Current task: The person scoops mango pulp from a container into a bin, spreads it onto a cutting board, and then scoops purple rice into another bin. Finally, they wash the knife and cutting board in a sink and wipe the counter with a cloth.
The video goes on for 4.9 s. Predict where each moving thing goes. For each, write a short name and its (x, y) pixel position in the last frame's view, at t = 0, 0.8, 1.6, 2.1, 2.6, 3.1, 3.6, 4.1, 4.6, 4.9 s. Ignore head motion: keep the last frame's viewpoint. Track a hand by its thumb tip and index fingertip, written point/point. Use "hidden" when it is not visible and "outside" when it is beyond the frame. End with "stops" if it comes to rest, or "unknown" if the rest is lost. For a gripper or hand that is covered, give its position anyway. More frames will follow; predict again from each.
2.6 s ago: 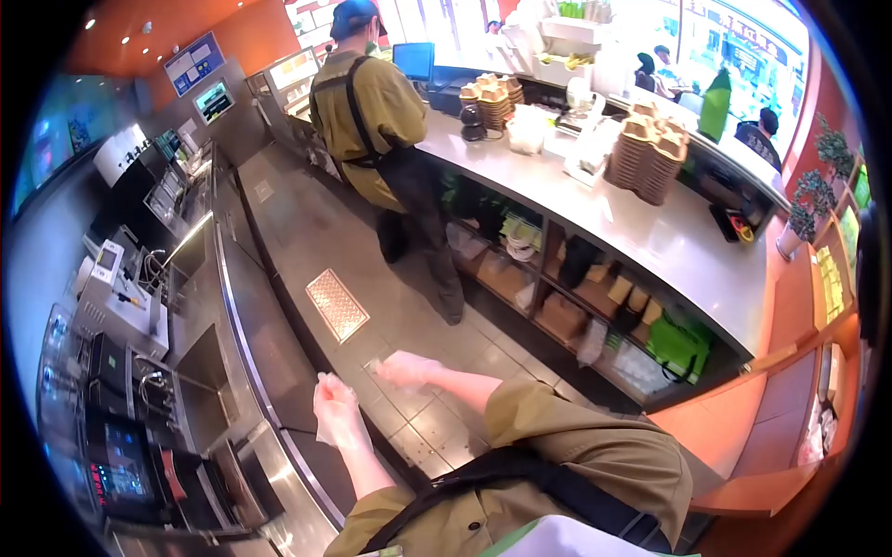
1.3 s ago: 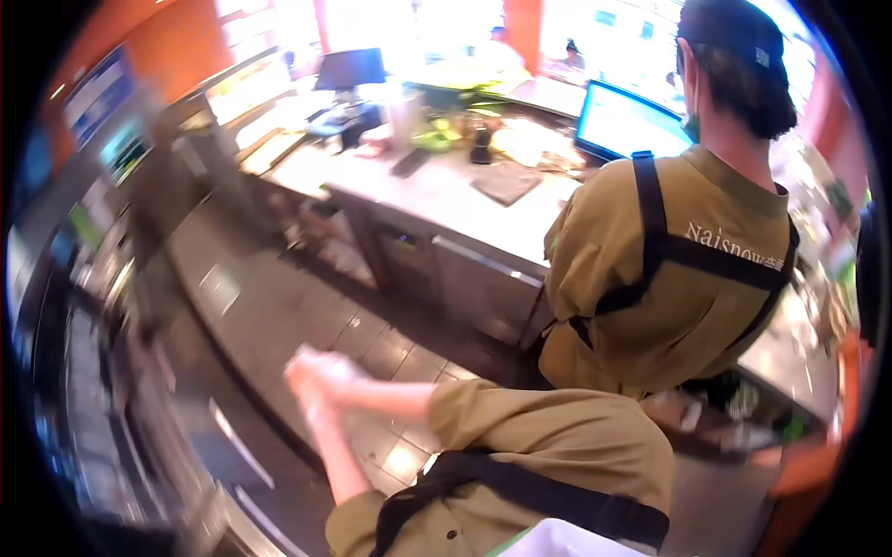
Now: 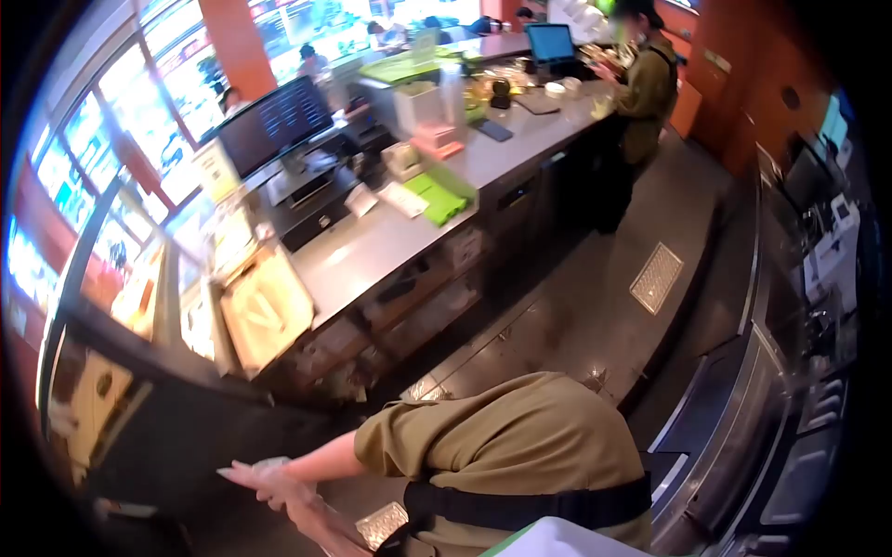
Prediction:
clear plastic mango bin: hidden hidden hidden hidden hidden hidden hidden hidden outside (589, 487)
long metal ladle: hidden hidden hidden hidden hidden hidden hidden hidden outside (550, 556)

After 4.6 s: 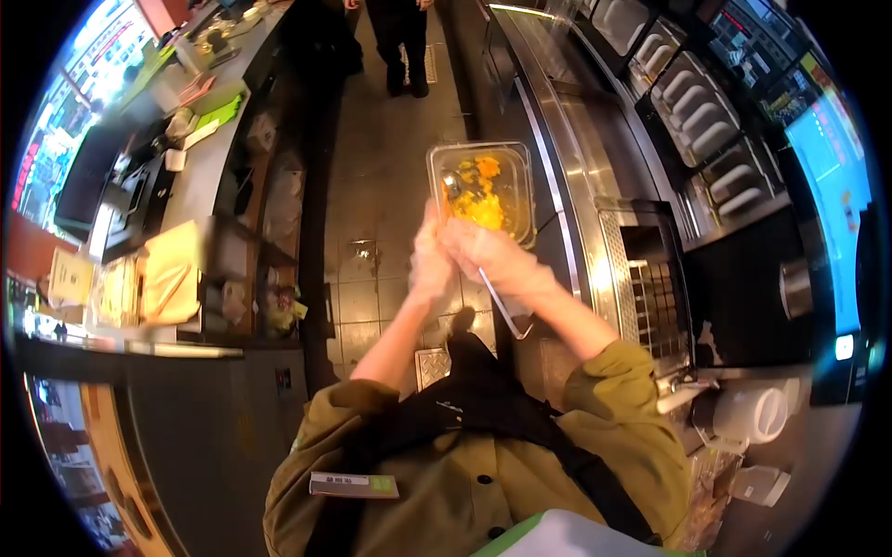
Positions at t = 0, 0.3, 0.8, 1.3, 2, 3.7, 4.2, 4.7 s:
clear plastic mango bin: (481, 195) (432, 66) outside outside outside outside outside outside
long metal ladle: (482, 267) (449, 76) outside outside outside outside outside outside
left hand: (452, 228)/(449, 210) (404, 82)/(403, 74) outside outside outside outside outside outside
right hand: (451, 247)/(448, 240) (425, 67)/(431, 74) outside outside outside outside outside outside

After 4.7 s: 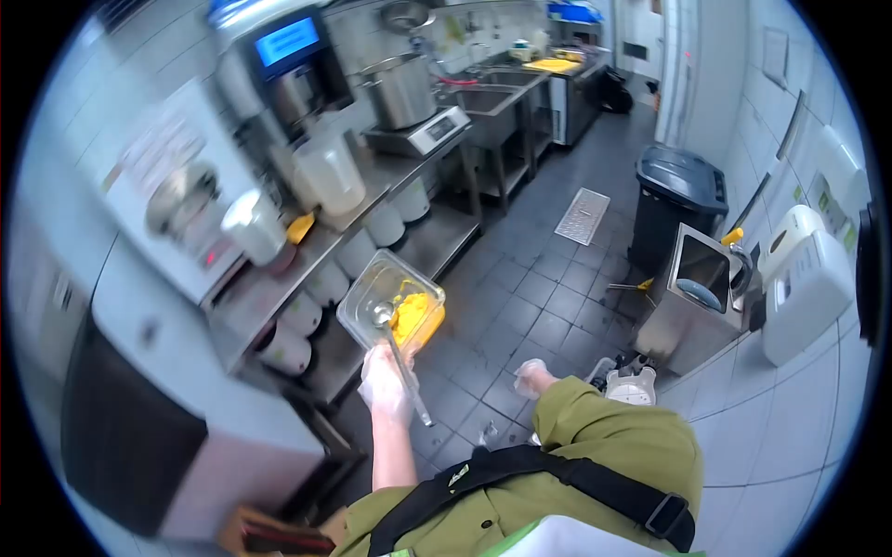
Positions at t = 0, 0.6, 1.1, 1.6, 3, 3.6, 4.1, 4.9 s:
clear plastic mango bin: (392, 305) (527, 111) (536, 70) (523, 54) (525, 60) stops
long metal ladle: (401, 363) (509, 113) (522, 72) (517, 57) (529, 59) stops
left hand: (387, 347)/(393, 345) (512, 110)/(514, 111) (529, 69)/(527, 70) (517, 52)/(517, 52) (541, 58)/(536, 61) (542, 54)/(540, 58) (547, 51)/(546, 56) (545, 41)/(544, 42)
right hand: (508, 369)/(508, 369) (599, 267)/(598, 271) (596, 129)/(597, 132) (588, 75)/(587, 77) (563, 56)/(563, 56) (546, 57)/(546, 60) (556, 57)/(557, 59) (548, 40)/(548, 39)

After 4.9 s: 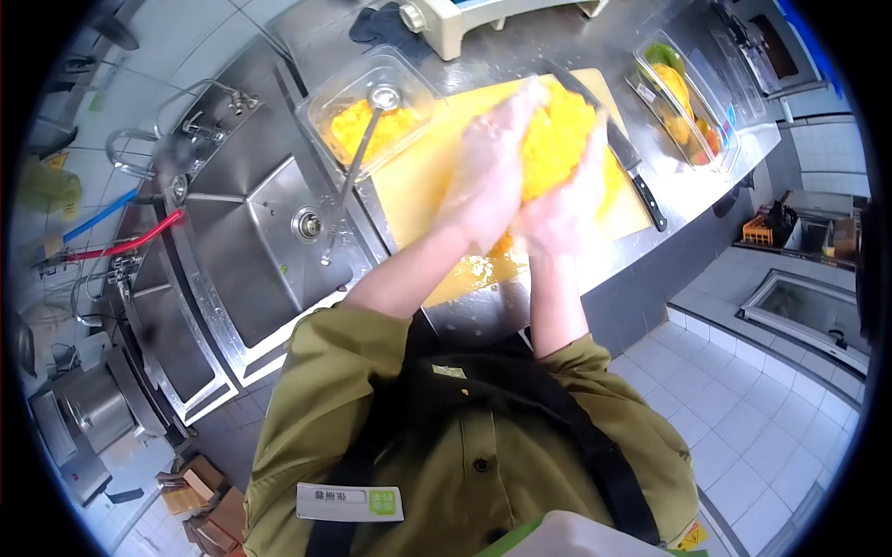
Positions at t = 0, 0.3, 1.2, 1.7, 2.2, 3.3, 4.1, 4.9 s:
long metal ladle: (353, 170) (353, 170) (308, 158) (334, 118) (260, 122) stops
pile of chopped mango pulp: (551, 139) (367, 75) (532, 176) (532, 176) (540, 185) (375, 117) (571, 158) (512, 80)
left hand: (527, 115)/(534, 95) (330, 57)/(349, 48) (353, 138)/(345, 133) (329, 118)/(328, 114) (466, 181)/(467, 167) (360, 79)/(371, 71) (579, 112)/(568, 119) (480, 42)/(497, 42)
right hand: (552, 137)/(588, 102) (383, 78)/(398, 41) (401, 91)/(400, 89) (384, 89)/(380, 89) (563, 209)/(560, 194) (398, 92)/(398, 74) (617, 173)/(619, 162) (540, 74)/(547, 50)

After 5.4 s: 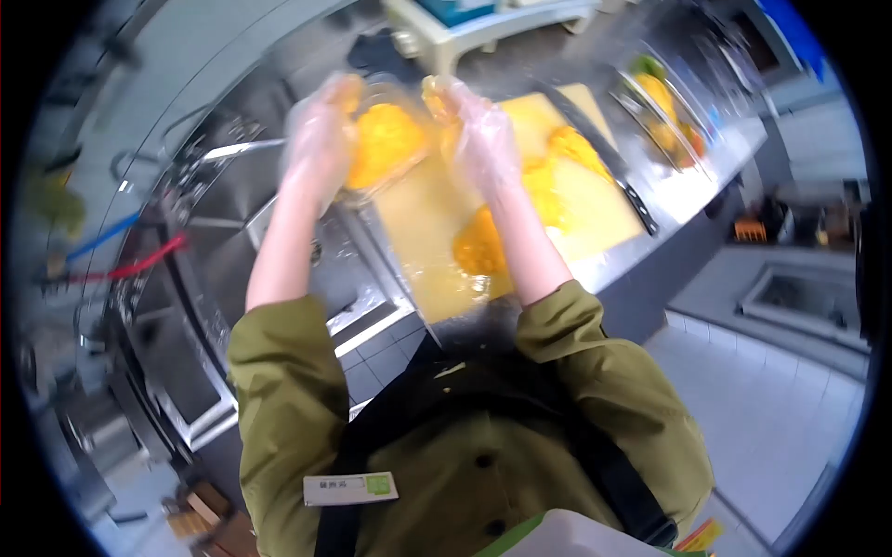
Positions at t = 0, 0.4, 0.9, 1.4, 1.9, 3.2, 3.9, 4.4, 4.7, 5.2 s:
pile of chopped mango pulp: (530, 202) (540, 200) (531, 200) (533, 196) (511, 207) (501, 227) (497, 216) (410, 107) (502, 241) (502, 241)
left hand: (347, 86)/(356, 83) (561, 135)/(560, 150) (527, 140)/(528, 136) (574, 141)/(556, 144) (510, 163)/(497, 150) (413, 159)/(406, 133) (469, 176)/(478, 172) (329, 104)/(371, 75) (333, 136)/(326, 106) (404, 158)/(426, 159)
right hand: (456, 110)/(447, 86) (606, 206)/(603, 200) (610, 176)/(612, 169) (573, 149)/(568, 145) (554, 172)/(551, 165) (536, 125)/(525, 121) (502, 197)/(502, 177) (426, 113)/(423, 72) (415, 105)/(389, 74) (502, 138)/(496, 136)

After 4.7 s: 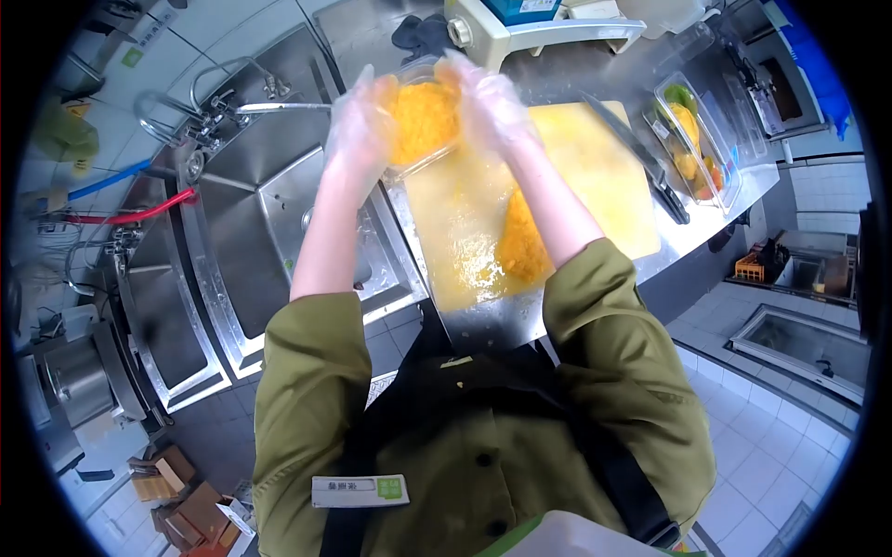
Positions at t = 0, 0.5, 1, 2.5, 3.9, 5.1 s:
pile of chopped mango pulp: (524, 240) (524, 240) (524, 240) (460, 100) (515, 251) (459, 125)
left hand: (383, 105)/(381, 75) (458, 138)/(475, 145) (469, 140)/(457, 135) (436, 72)/(459, 73) (489, 239)/(478, 235) (447, 129)/(442, 110)
right hand: (471, 91)/(451, 56) (544, 140)/(536, 137) (570, 169)/(558, 164) (475, 94)/(485, 68) (520, 239)/(502, 236) (552, 129)/(541, 114)

